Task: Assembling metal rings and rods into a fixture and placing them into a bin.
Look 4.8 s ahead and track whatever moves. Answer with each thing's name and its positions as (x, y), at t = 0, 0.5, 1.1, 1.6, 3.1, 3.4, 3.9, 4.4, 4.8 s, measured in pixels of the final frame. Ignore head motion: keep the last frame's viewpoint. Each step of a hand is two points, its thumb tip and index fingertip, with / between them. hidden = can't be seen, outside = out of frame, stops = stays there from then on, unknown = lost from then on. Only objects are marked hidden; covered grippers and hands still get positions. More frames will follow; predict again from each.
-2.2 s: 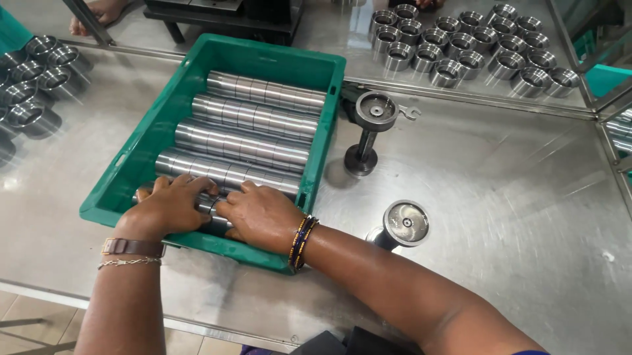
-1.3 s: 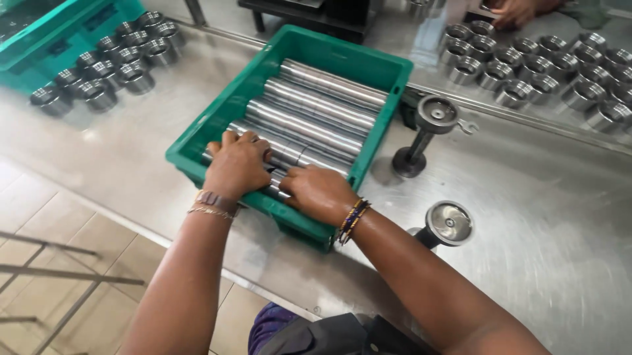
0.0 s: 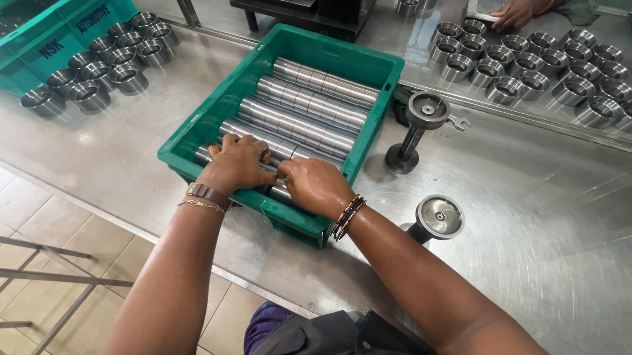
steel plug gauge with shiny head: (433, 222) (433, 222) (433, 222) (433, 222) (433, 222) (433, 222) (433, 222) (435, 251) (440, 255)
shiny steel ring: (278, 185) (277, 188) (271, 189) (269, 180) (345, 200) (421, 238) (499, 223) (469, 241) (467, 243)
left hand: (275, 183)/(266, 164) (277, 184)/(269, 153) (264, 181)/(267, 154) (260, 173)/(268, 148) (324, 191)/(336, 184) (398, 256)/(398, 211) (414, 246)/(405, 195) (441, 259)/(444, 236) (446, 266)/(450, 240)
right hand: (290, 179)/(284, 175) (290, 192)/(274, 186) (280, 203)/(273, 188) (277, 200)/(283, 195) (394, 168)/(365, 168) (453, 235)/(418, 182) (463, 255)/(460, 186) (447, 274)/(433, 206) (445, 276)/(440, 210)

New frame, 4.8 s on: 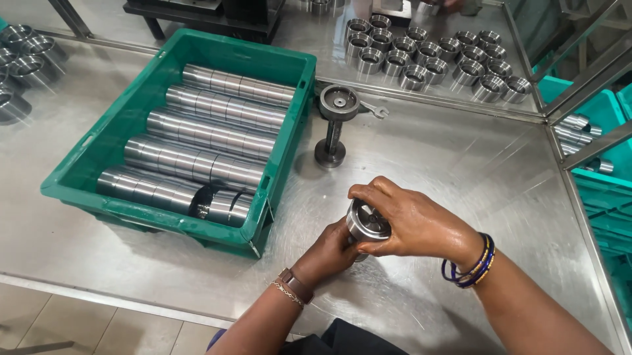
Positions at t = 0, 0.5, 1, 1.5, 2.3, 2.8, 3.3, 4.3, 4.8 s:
shiny steel ring: (368, 221) (379, 193) (369, 176) (345, 174) stops
shiny steel ring: (223, 206) (223, 206) (214, 202) (207, 180) (380, 204) (370, 227) (368, 224) (369, 230) (371, 238)
left hand: (371, 245)/(372, 220) (369, 251)/(366, 220) (219, 192)/(201, 172) (210, 179)/(195, 144) (362, 245)/(400, 221) (351, 251)/(348, 207) (364, 248)/(364, 223) (368, 254)/(362, 229) (370, 262)/(363, 236)
right hand: (362, 255)/(351, 194) (368, 232)/(365, 162) (353, 187)/(371, 159) (372, 177)/(382, 149) (376, 260)/(346, 187) (362, 260)/(346, 197) (362, 259)/(345, 196) (365, 265)/(347, 203) (376, 272)/(348, 212)

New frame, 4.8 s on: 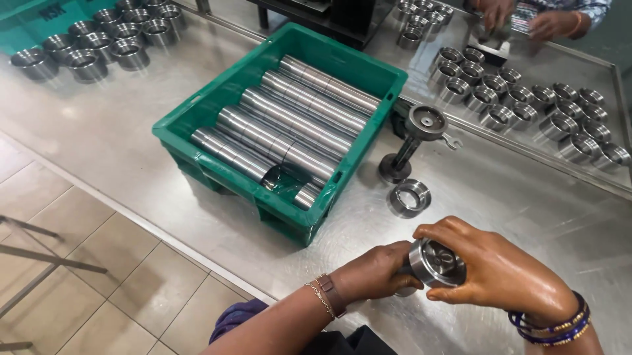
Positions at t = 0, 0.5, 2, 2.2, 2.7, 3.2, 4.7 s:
shiny steel ring: (436, 263) (432, 273) (457, 184) (448, 178) (458, 175) stops
shiny steel ring: (262, 172) (262, 172) (256, 174) (264, 171) (333, 152) (463, 222) (441, 261)
left hand: (421, 287)/(418, 260) (417, 295)/(410, 267) (277, 178)/(277, 142) (270, 157)/(273, 139) (319, 136)/(305, 121) (445, 227)/(448, 191) (425, 282)/(427, 257)
right hand: (431, 299)/(413, 231) (428, 300)/(420, 239) (438, 192)/(469, 182) (441, 195)/(462, 181) (477, 204)/(477, 187) (506, 229)/(444, 174) (429, 294)/(417, 232)

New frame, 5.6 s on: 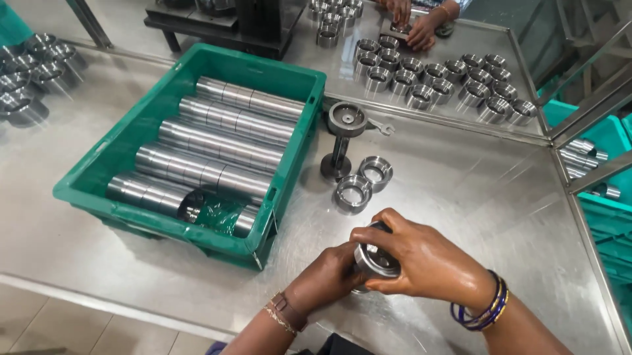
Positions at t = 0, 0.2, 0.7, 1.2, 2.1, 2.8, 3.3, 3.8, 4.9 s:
steel plug gauge with shiny head: (366, 271) (366, 272) (366, 276) (369, 276) (376, 263) (373, 266) (373, 266) (373, 266) (367, 273)
shiny steel ring: (377, 258) (377, 260) (378, 262) (378, 264) (408, 205) (381, 191) (378, 185) stops
shiny steel ring: (182, 203) (182, 203) (182, 203) (182, 203) (182, 203) (175, 209) (234, 170) (414, 228) (381, 256)
left hand: (372, 279)/(370, 258) (372, 280)/(370, 258) (375, 281)/(371, 253) (375, 285)/(372, 250) (368, 288)/(364, 257) (191, 192)/(181, 173) (228, 164)/(208, 145) (393, 240)/(387, 219) (371, 278)/(370, 260)
right hand: (370, 292)/(352, 235) (371, 293)/(352, 233) (380, 298)/(349, 242) (381, 299)/(348, 246) (392, 238)/(393, 186) (372, 207)/(395, 188) (398, 202)/(402, 181) (445, 224)/(369, 186) (371, 289)/(357, 229)

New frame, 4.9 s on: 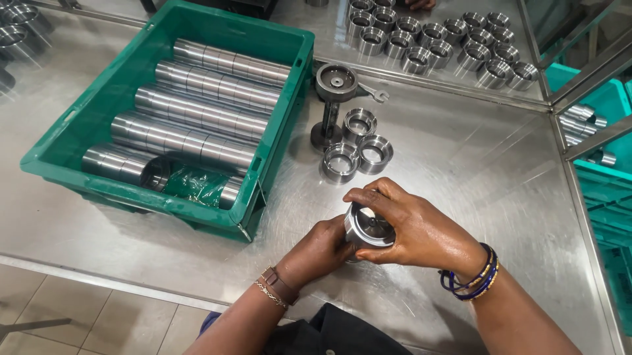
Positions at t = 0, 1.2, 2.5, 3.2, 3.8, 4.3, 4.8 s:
shiny steel ring: (370, 225) (366, 183) (352, 182) stops
shiny steel ring: (231, 192) (225, 197) (369, 225) (356, 230) (408, 176) (395, 175) (380, 181)
shiny steel ring: (145, 170) (145, 170) (145, 170) (145, 170) (134, 174) (141, 174) (343, 177)
left hand: (362, 246)/(361, 229) (236, 184)/(227, 156) (356, 251)/(358, 213) (357, 250)/(355, 227) (165, 164)/(143, 144) (138, 154)/(133, 139) (327, 167)/(305, 142)
right hand: (360, 259)/(346, 197) (358, 199)/(380, 170) (357, 263)/(346, 197) (354, 268)/(339, 201) (391, 186)/(409, 155) (388, 186)/(412, 164) (405, 164)/(386, 137)

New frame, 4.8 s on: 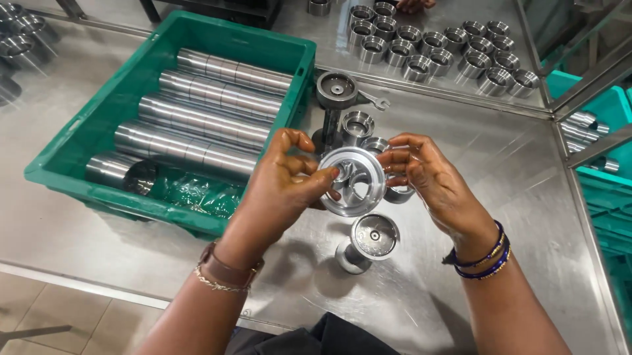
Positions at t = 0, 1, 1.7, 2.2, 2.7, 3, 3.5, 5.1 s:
steel plug gauge with shiny head: (368, 243) (360, 248) (358, 237) (370, 249) (370, 249) (370, 249) (370, 249) (358, 228)
shiny steel ring: (351, 181) (375, 233) (417, 192) (416, 215) (399, 196) (393, 197) hidden hidden
shiny steel ring: (128, 174) (128, 174) (128, 174) (129, 166) (138, 165) (214, 151) (396, 220) hidden
left hand: (334, 171)/(313, 147) (359, 253)/(361, 233) (354, 260)/(351, 237) (149, 164)/(128, 144) (131, 148)/(118, 134) (194, 146)/(174, 131) (372, 232)/(380, 207) (357, 240)/(365, 211)
right hand: (411, 168)/(391, 142) (362, 270)/(349, 205) (395, 243)/(401, 166) (400, 231)/(418, 199) (391, 208)/(417, 179) (401, 186)/(414, 163) (390, 245)/(357, 178) unknown

